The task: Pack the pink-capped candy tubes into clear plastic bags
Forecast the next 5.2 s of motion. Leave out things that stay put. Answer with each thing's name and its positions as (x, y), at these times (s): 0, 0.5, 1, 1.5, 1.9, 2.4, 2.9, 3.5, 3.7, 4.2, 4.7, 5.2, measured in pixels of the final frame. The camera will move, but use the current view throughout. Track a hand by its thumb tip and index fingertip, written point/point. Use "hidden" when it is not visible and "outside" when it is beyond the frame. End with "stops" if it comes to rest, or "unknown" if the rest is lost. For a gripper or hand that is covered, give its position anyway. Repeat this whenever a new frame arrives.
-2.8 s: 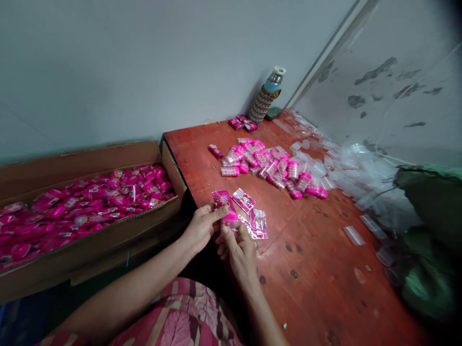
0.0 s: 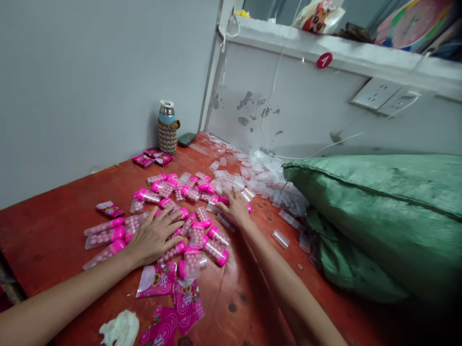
empty clear plastic tube: (184, 179) (184, 179) (184, 179) (184, 179) (184, 179) (184, 179) (180, 173) (215, 161) hidden hidden hidden hidden
empty clear plastic tube: (225, 222) (229, 242) (227, 258) stops
right hand: (219, 202)/(224, 189) (225, 210)/(222, 204) (225, 194)/(225, 188) (241, 175)/(244, 168) (215, 185)/(215, 181) (214, 185)/(217, 185) (178, 177)/(179, 176) (213, 163)/(216, 159) (247, 166)/(255, 158) (245, 175)/(243, 173) (223, 168)/(221, 166) (246, 220)/(244, 208)

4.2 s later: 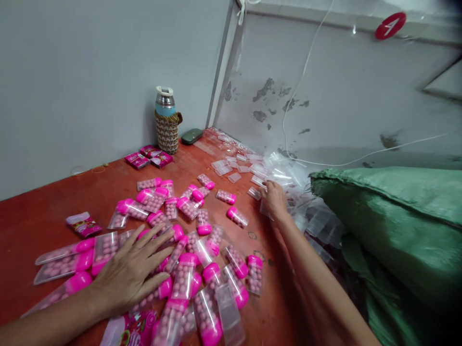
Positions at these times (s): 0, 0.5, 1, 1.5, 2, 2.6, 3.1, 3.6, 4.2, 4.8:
pile of pink-capped candy tubes: (178, 245) (178, 245) (172, 245) (156, 266) (131, 284) stops
empty clear plastic tube: (229, 314) (229, 314) (229, 314) (229, 314) (321, 272) (308, 315) stops
left hand: (164, 273)/(178, 246) (163, 273)/(179, 246) (166, 272)/(179, 242) (157, 290)/(170, 243) outside outside outside outside outside outside
right hand: (258, 184)/(256, 181) (231, 173)/(229, 169) (258, 253)/(255, 231) (220, 300)/(223, 266) (295, 285)/(317, 257) outside outside outside outside outside

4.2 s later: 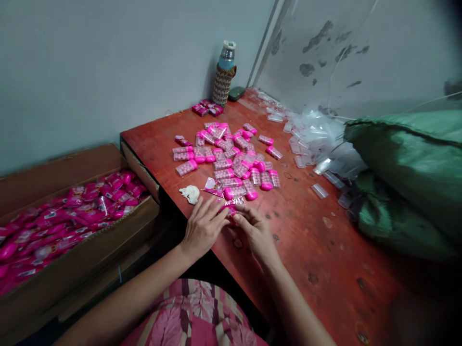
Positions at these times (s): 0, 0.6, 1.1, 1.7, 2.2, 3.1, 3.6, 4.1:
pink printed plastic bag: (226, 215) (215, 212) (206, 208) (201, 200) (207, 196) (216, 202) (208, 205) hidden
pink-capped candy tube: (235, 192) (235, 192) (233, 193) (235, 192) (218, 215) hidden hidden hidden
left hand: (225, 222)/(230, 208) (216, 209)/(217, 214) (206, 208)/(206, 213) (196, 198)/(197, 201) (205, 198)/(204, 202) (220, 213)/(220, 223) (213, 217)/(212, 229) (197, 213)/(201, 211)
right hand: (238, 214)/(236, 207) (236, 218)/(241, 208) (238, 195)/(233, 190) (232, 199)/(236, 194) (213, 222)/(213, 228) (214, 223)/(214, 231) (214, 223)/(220, 217) (241, 224)/(239, 223)

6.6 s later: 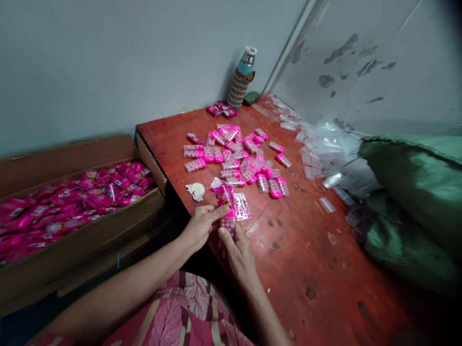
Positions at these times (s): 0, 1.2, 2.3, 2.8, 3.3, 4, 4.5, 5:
pink printed plastic bag: (224, 199) (178, 190) hidden hidden hidden hidden hidden hidden
pink printed plastic bag: (222, 213) (222, 213) (236, 213) (230, 218) (225, 204) (222, 204) (228, 215) (242, 206)
pink-capped candy tube: (274, 188) (274, 188) (274, 188) (274, 188) (270, 191) (241, 226) (269, 210) (269, 203)
left hand: (229, 207)/(226, 216) (180, 199)/(194, 202) (229, 222)/(230, 205) (230, 216)/(229, 220) (222, 204)/(221, 205) (219, 201)/(218, 204) (228, 207)/(227, 214) (225, 221)/(226, 221)

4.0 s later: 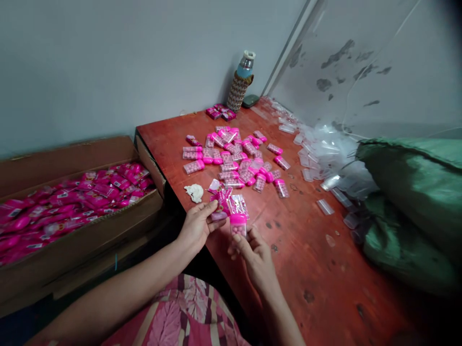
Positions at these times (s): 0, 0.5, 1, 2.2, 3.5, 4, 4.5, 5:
pink printed plastic bag: (220, 205) (226, 216) (240, 207) (222, 201) (197, 193) hidden hidden hidden
pink-capped candy tube: (238, 227) (266, 211) (266, 204) (230, 227) hidden hidden hidden hidden
pink printed plastic bag: (217, 187) (217, 187) (217, 187) (217, 187) (217, 187) (224, 192) (227, 199) (226, 200)
pink printed plastic bag: (239, 205) (239, 205) (239, 205) (239, 205) (239, 205) (238, 207) (235, 210) (231, 222)
left hand: (217, 202)/(216, 205) (226, 208)/(225, 215) (223, 222)/(224, 222) (224, 207)/(224, 214) (197, 203)/(206, 207) (227, 200)/(227, 188) (230, 208)/(224, 202) (228, 213)/(229, 208)
right hand: (237, 232)/(235, 231) (248, 216)/(249, 211) (246, 202)/(255, 205) (228, 233)/(224, 233) (233, 227)/(237, 227) (249, 218)/(243, 208) (247, 221)/(241, 214) (243, 213)/(236, 205)

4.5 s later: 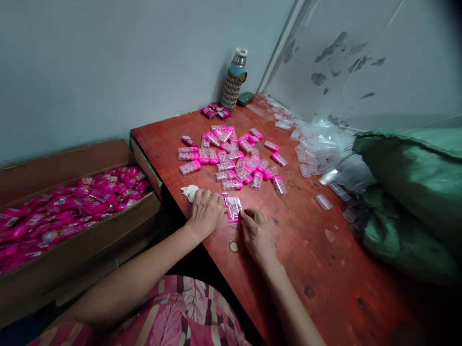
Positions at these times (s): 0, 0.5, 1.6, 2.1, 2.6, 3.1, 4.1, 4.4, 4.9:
pink printed plastic bag: (233, 210) (229, 222) (230, 219) (229, 212) (222, 220) (225, 221) (242, 215) (234, 218) (224, 203)
left hand: (227, 208)/(221, 202) (226, 213)/(227, 208) (226, 228)/(230, 218) (221, 210)/(223, 203) (197, 200)/(199, 188) (214, 222)/(219, 212) (234, 222)/(235, 212) (236, 219)/(234, 226) (223, 202)/(223, 204)
right hand: (245, 220)/(239, 213) (241, 212)/(233, 205) (239, 236)/(236, 229) (236, 235)/(229, 224) (229, 228)/(226, 219) (247, 232)/(243, 225) (249, 218)/(252, 208) (251, 210)/(249, 204) (276, 186)/(280, 193)

